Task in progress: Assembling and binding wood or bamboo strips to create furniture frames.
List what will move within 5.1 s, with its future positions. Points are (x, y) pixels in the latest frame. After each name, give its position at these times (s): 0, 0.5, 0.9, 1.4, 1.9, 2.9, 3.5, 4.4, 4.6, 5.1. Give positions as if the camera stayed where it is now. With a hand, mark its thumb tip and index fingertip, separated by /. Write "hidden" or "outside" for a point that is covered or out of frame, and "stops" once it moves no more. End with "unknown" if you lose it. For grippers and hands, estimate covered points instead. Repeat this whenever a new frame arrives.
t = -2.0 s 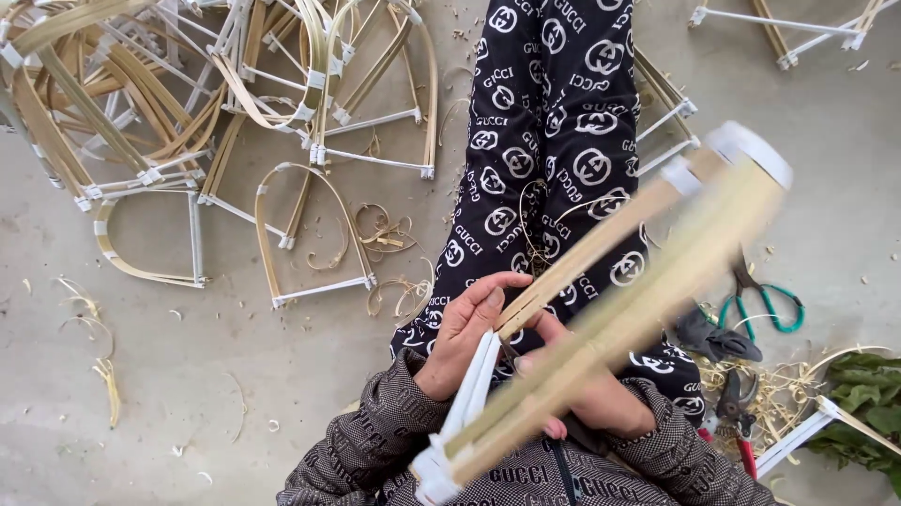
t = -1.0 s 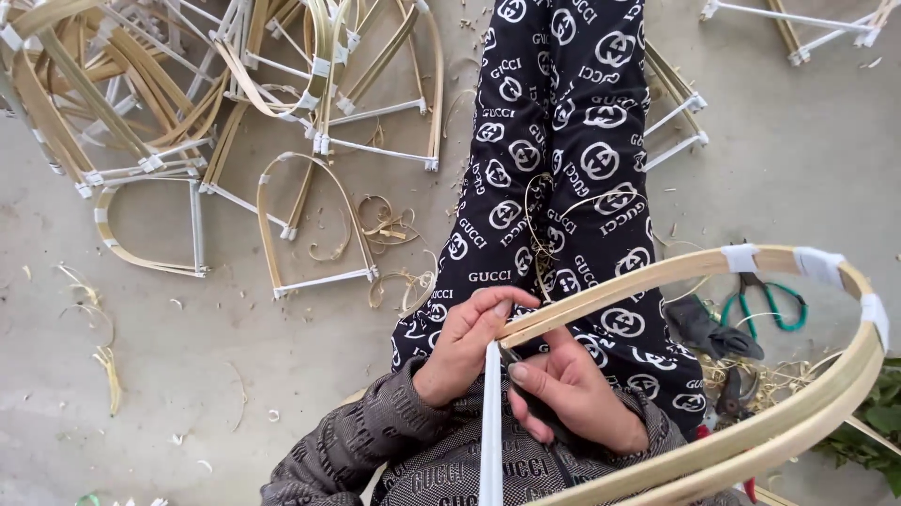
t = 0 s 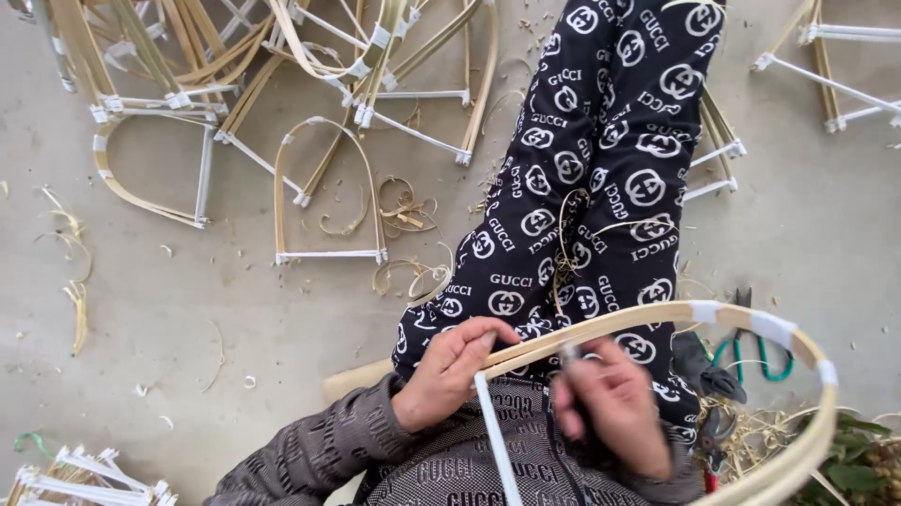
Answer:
arched bamboo frame with white crossbar: (662, 408) (699, 410) (690, 409) (672, 410) (643, 414) (617, 415) (656, 426) (590, 431) (575, 432) (548, 435)
knife with dark blade and wooden handle: (580, 415) (538, 426) (571, 427) (543, 430) (604, 418) (582, 427) (550, 435) (555, 427) (556, 434) (574, 419)
left hand: (494, 336)/(517, 339) (514, 339)/(541, 344) (509, 335)/(534, 340) (487, 362)/(512, 371) (492, 360)/(515, 365) (470, 368)/(498, 370) (492, 369)/(517, 373) (448, 386)/(477, 394) (436, 397)/(465, 402) (442, 391)/(477, 385)
right hand: (575, 364)/(564, 348) (527, 399)/(525, 334) (558, 388)/(552, 338) (532, 407)/(514, 379) (597, 367)/(595, 333) (574, 382)/(565, 358) (539, 406)/(521, 377) (549, 392)/(539, 418) (549, 398)/(535, 389) (563, 372)/(552, 353)

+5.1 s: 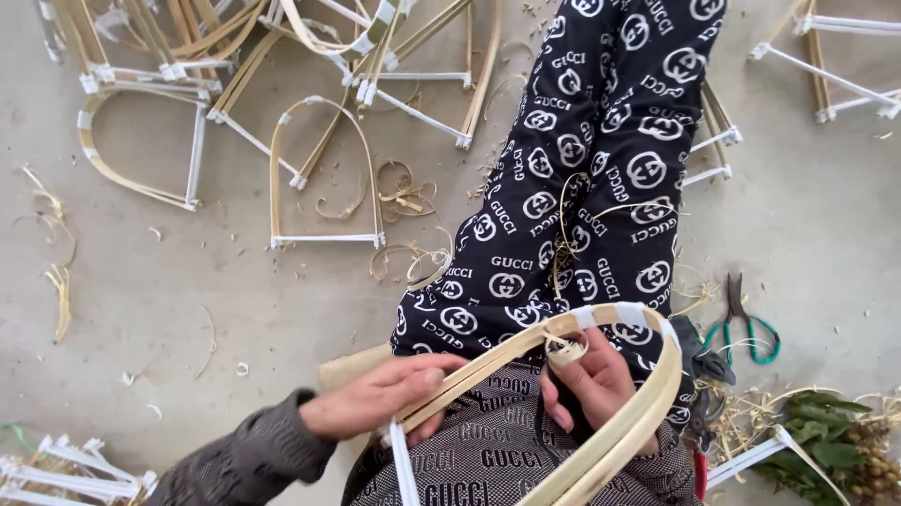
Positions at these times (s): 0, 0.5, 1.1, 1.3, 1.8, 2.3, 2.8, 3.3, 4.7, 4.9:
arched bamboo frame with white crossbar: (542, 415) (577, 413) (506, 420) (500, 419) (522, 398) (518, 364) (521, 387) (514, 390) (486, 223) (446, 221)
knife with dark blade and wooden handle: (566, 401) (557, 414) (541, 416) (536, 419) (540, 399) (534, 395) (528, 391) (521, 392) hidden (709, 189)
left hand: (438, 367)/(472, 363) (510, 367)/(540, 367) (454, 400)/(490, 377) (450, 408)/(485, 382) (456, 384)/(487, 372) (516, 328)/(539, 326) (482, 355)/(505, 339) (466, 358)/(485, 339) (548, 234)/(571, 216) (553, 234)/(583, 212)
right hand: (559, 354)/(547, 335) (551, 376)/(543, 351) (536, 381)/(520, 375) (531, 386)/(514, 377) (527, 361)/(518, 338) (533, 337)/(519, 338) (520, 358)/(501, 348) (511, 363)/(492, 363) (584, 240)/(580, 200) (683, 177)/(706, 144)

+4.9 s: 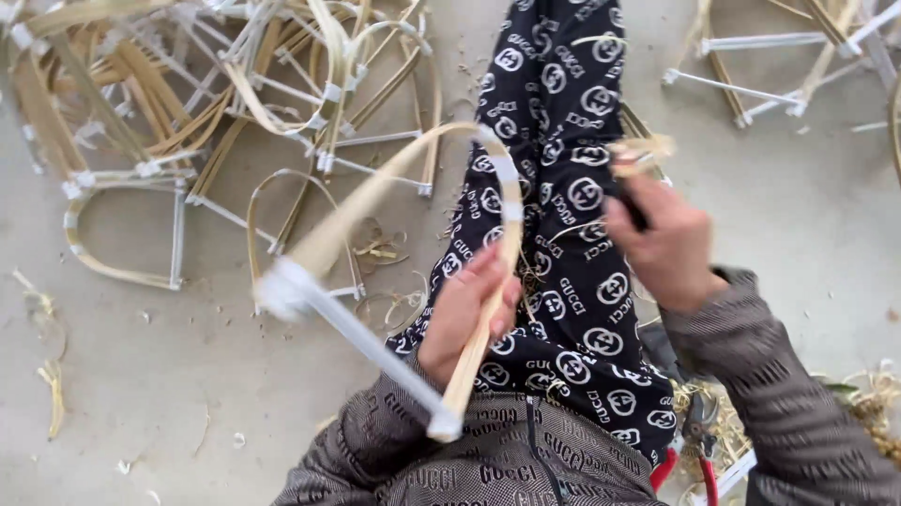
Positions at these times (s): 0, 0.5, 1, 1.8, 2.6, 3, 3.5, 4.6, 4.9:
arched bamboo frame with white crossbar: (408, 274) (543, 250) (544, 270) (505, 275) outside stops
arched bamboo frame with white crossbar: (636, 129) (636, 129) (636, 129) (636, 129) (636, 129) (621, 153) (696, 163) (539, 193) (563, 227)
knife with dark blade and wooden handle: (633, 208) (691, 457) (645, 454) (668, 479) (734, 234) (675, 257) (733, 384) (635, 345) (630, 330)
left hand: (508, 270)/(533, 246) (447, 231)/(453, 205) (438, 240)/(428, 201) (516, 271)/(507, 200) (442, 228)/(461, 205) (447, 240)/(465, 218) (517, 241)/(539, 221) (493, 270)/(509, 254) (495, 316)/(514, 287)
right hand: (609, 201)/(620, 171) (673, 352)/(668, 342) (603, 371)/(596, 388) (599, 386)/(570, 351) (751, 133)/(737, 144) (683, 170)/(671, 157) (749, 278)/(718, 272) (617, 255)/(581, 218) (603, 226)/(565, 213)

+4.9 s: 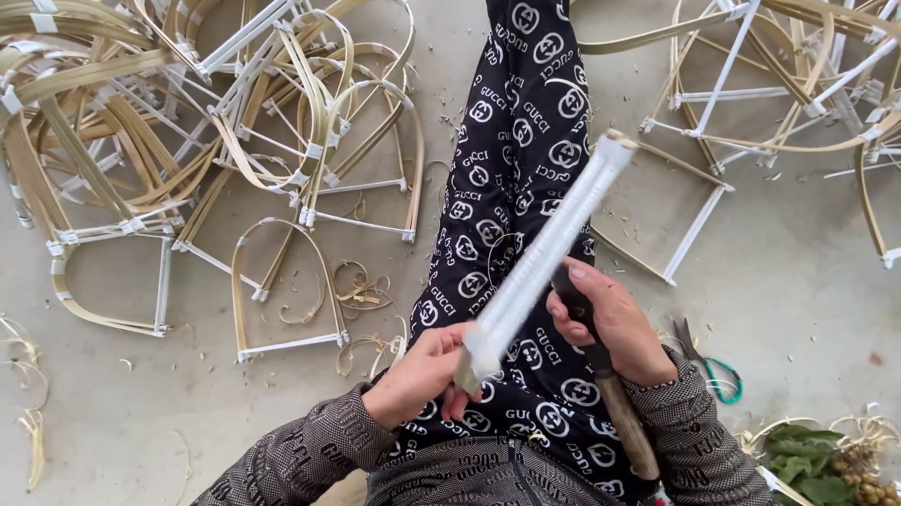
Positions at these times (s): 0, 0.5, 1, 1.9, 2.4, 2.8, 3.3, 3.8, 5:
arched bamboo frame with white crossbar: (535, 274) (452, 333) (545, 224) (543, 282) (600, 313) (591, 365) (585, 414) (648, 418) (565, 436)
knife with dark blade and wooden handle: (605, 372) (586, 411) (561, 393) (587, 433) (574, 452) (555, 461) (559, 412) (525, 442) (582, 439)
left hand: (476, 360)/(494, 328) (517, 231)/(524, 172) (449, 245)/(443, 249) (484, 314)/(503, 301) (494, 318)/(516, 304) (487, 325)/(507, 326) (445, 352)/(465, 352) (487, 354)/(508, 354) (427, 400)/(447, 398)
right hand: (574, 271)/(539, 257) (535, 334)/(499, 320) (531, 315)/(512, 284) (530, 351)/(506, 321) (515, 373)/(504, 337) (508, 392)/(502, 335) (550, 374)/(545, 343) (514, 419)/(509, 379) (568, 394)/(565, 365)

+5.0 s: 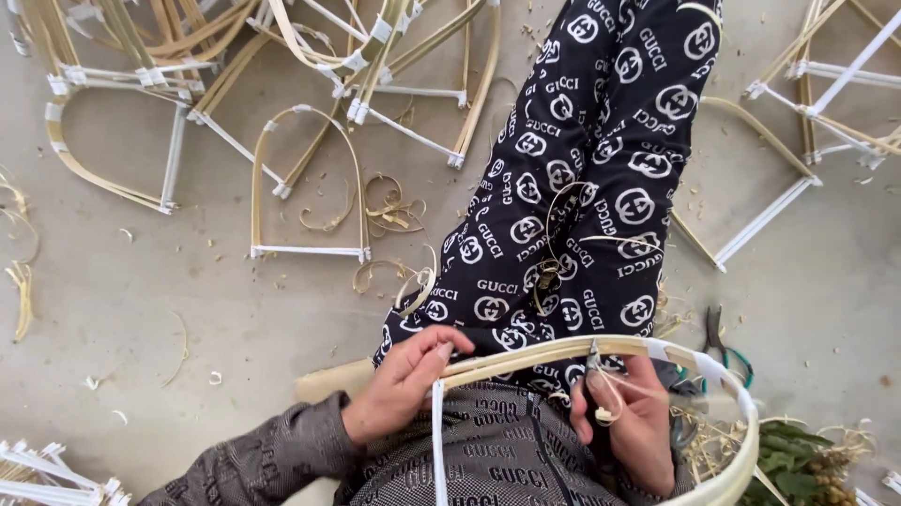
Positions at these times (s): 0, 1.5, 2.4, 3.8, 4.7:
arched bamboo frame with white crossbar: (598, 422) (589, 430) (559, 435) (529, 428) (519, 438)
knife with dark blade and wooden handle: (598, 422) (547, 421) (548, 424) (561, 412) (546, 430)
left hand: (445, 353)/(465, 354) (466, 380)/(485, 396) (506, 381)/(540, 373) (490, 375)/(522, 359) (483, 392)/(516, 378)
right hand: (593, 375)/(593, 345) (540, 391)/(536, 364) (543, 398)/(536, 374) (551, 378)/(539, 343) (537, 398)/(526, 377)

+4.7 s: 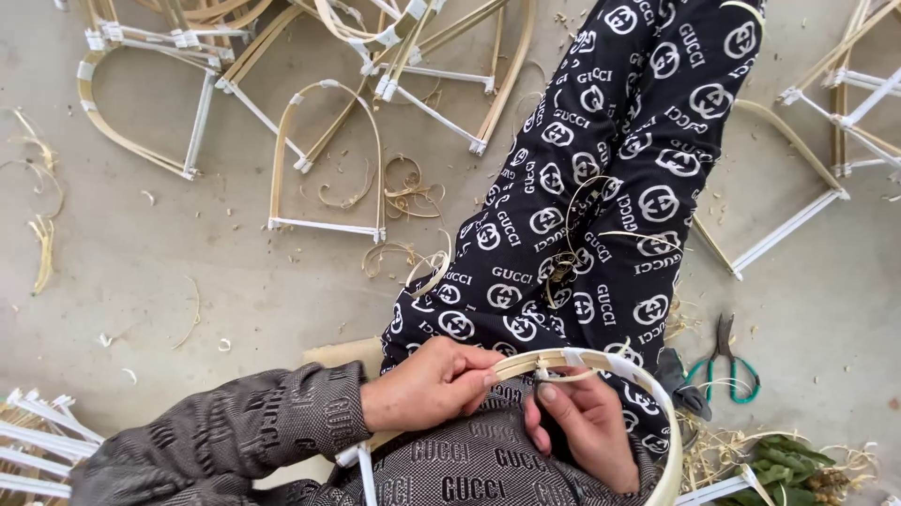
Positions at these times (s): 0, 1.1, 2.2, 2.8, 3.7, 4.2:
arched bamboo frame with white crossbar: (528, 429) (506, 434) (495, 375) (501, 359) (480, 389) (470, 385)
knife with dark blade and wooden handle: (552, 422) (537, 429) (612, 468) (623, 472) (521, 374) (532, 388)
left hand: (494, 381)/(528, 369) (475, 394)/(507, 377) (513, 331)/(536, 325) (517, 314)/(537, 300) (488, 342)/(515, 333) (491, 343)/(514, 329)
right hand: (546, 389)/(535, 367) (533, 401)/(516, 379) (539, 364)/(532, 320) (551, 349)/(559, 291) (518, 356)/(504, 334) (523, 362)/(521, 330)

